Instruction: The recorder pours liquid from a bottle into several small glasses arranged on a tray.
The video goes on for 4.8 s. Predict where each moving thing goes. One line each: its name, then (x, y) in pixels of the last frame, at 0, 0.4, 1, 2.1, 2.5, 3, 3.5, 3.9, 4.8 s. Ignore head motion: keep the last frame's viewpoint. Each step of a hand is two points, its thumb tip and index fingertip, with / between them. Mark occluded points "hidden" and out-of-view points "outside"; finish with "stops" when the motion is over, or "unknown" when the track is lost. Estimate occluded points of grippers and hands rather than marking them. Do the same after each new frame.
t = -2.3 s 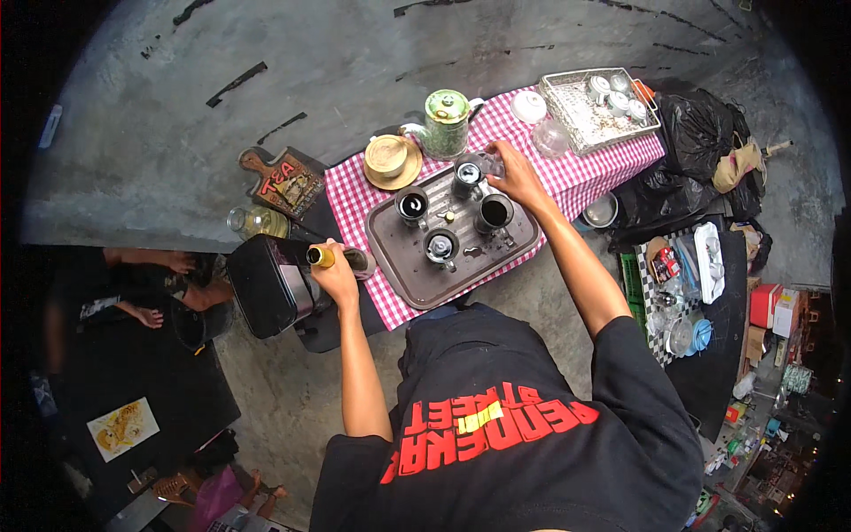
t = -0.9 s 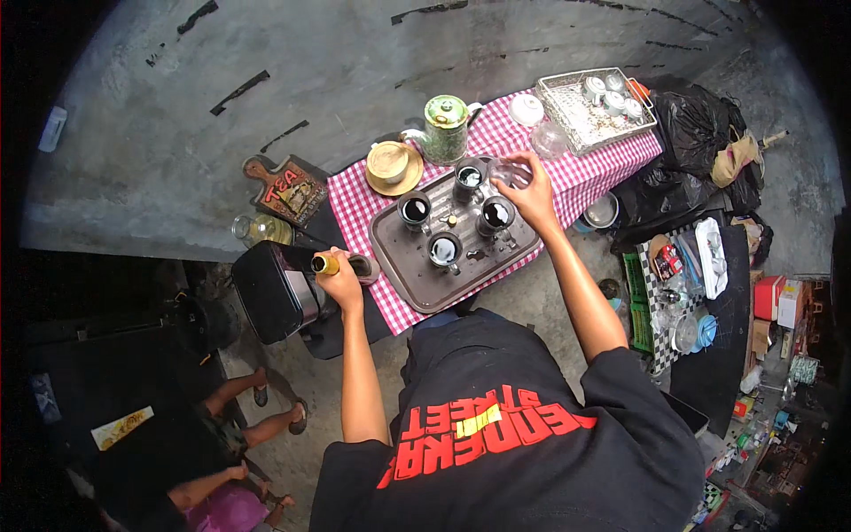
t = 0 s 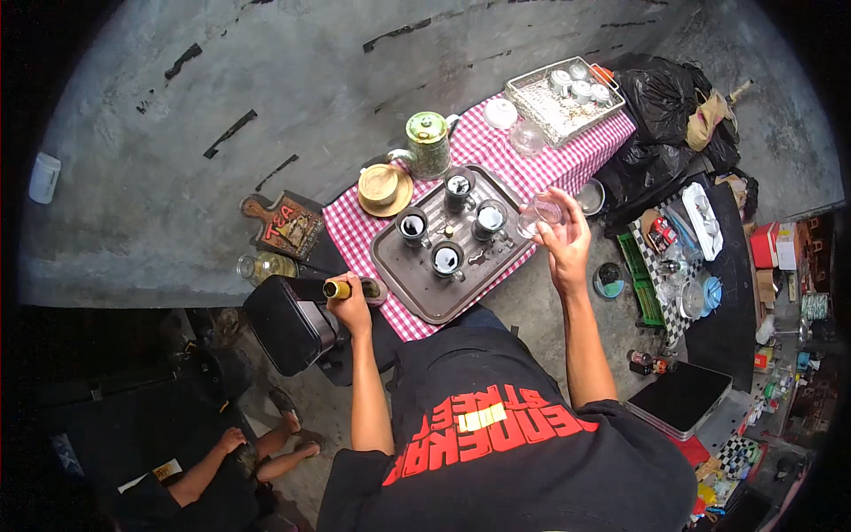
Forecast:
wine bottle with gold foil neck: (350, 289) (350, 289) (352, 289) (399, 248) (418, 267) (411, 267) stops
small clear measuring glass: (543, 217) (543, 223) (539, 219) (490, 233) (484, 238) (482, 241) (484, 241) (483, 244) (479, 247)
left hand: (349, 272)/(349, 278) (354, 274)/(350, 277) (359, 275)/(353, 275) (414, 260)/(402, 245) (434, 279)/(417, 264) (419, 283)/(406, 261) (415, 277)/(402, 259) (413, 279)/(400, 262) (405, 278)/(395, 259)
right hand: (537, 225)/(551, 190) (544, 229)/(554, 194) (534, 229)/(545, 192) (481, 254)/(490, 207) (475, 261)/(479, 213) (473, 262)/(478, 216) (472, 261)/(481, 216) (471, 262)/(479, 220) (468, 263)/(471, 220)

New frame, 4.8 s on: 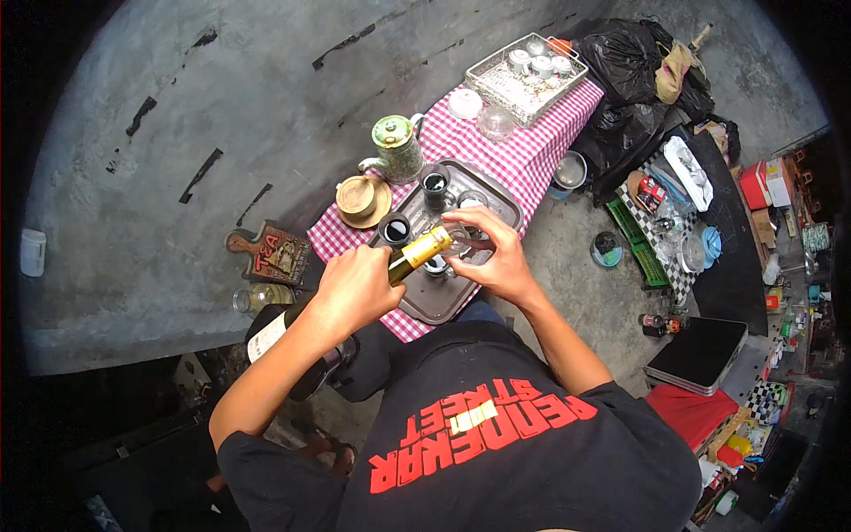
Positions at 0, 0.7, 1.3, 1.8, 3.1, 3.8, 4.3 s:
wine bottle with gold foil neck: (394, 270) (391, 268) (389, 266) (389, 266) (351, 304) stops
small clear measuring glass: (460, 241) (455, 239) (454, 239) (453, 238) (446, 223) (415, 219) (397, 228)
right hand: (453, 258)/(446, 215) (447, 261)/(443, 219) (445, 259)/(439, 217) (443, 258)/(438, 215) (441, 239)/(442, 203) (413, 232)/(406, 205) (407, 235)/(393, 215)

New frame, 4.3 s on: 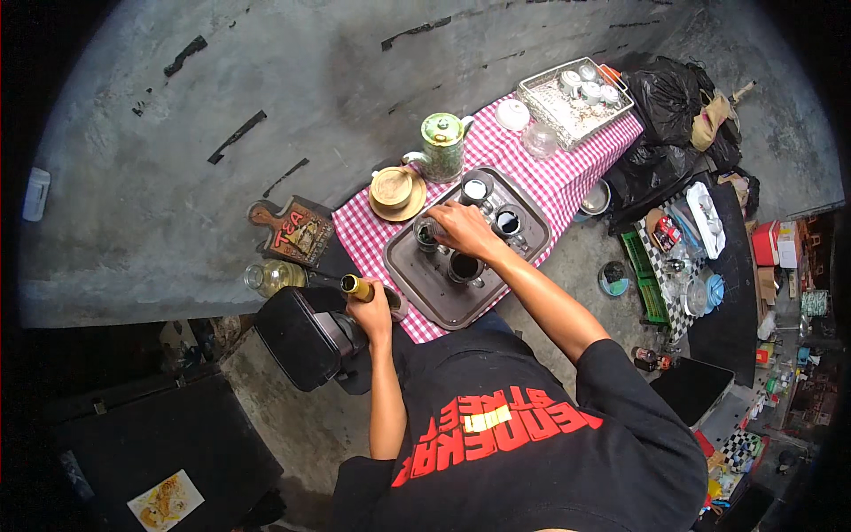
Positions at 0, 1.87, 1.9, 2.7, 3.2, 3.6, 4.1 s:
wine bottle with gold foil neck: (372, 294) (363, 290) (360, 289) (404, 253) (433, 253) (442, 245) (452, 237)
small clear measuring glass: (432, 229) (483, 221) (483, 219) (494, 207) (500, 211) (514, 206) (526, 198)
left hand: (372, 280)/(371, 281) (367, 275)/(364, 277) (365, 273)/(362, 275) (435, 240)/(422, 227) (467, 255)/(452, 233) (472, 248)/(458, 229) (478, 242)/(465, 224)
right hand: (440, 237)/(430, 215) (476, 236)/(485, 198) (476, 236)/(485, 198) (488, 235)/(500, 185) (488, 240)/(502, 186) (497, 232)/(510, 180) (511, 221)/(520, 171)

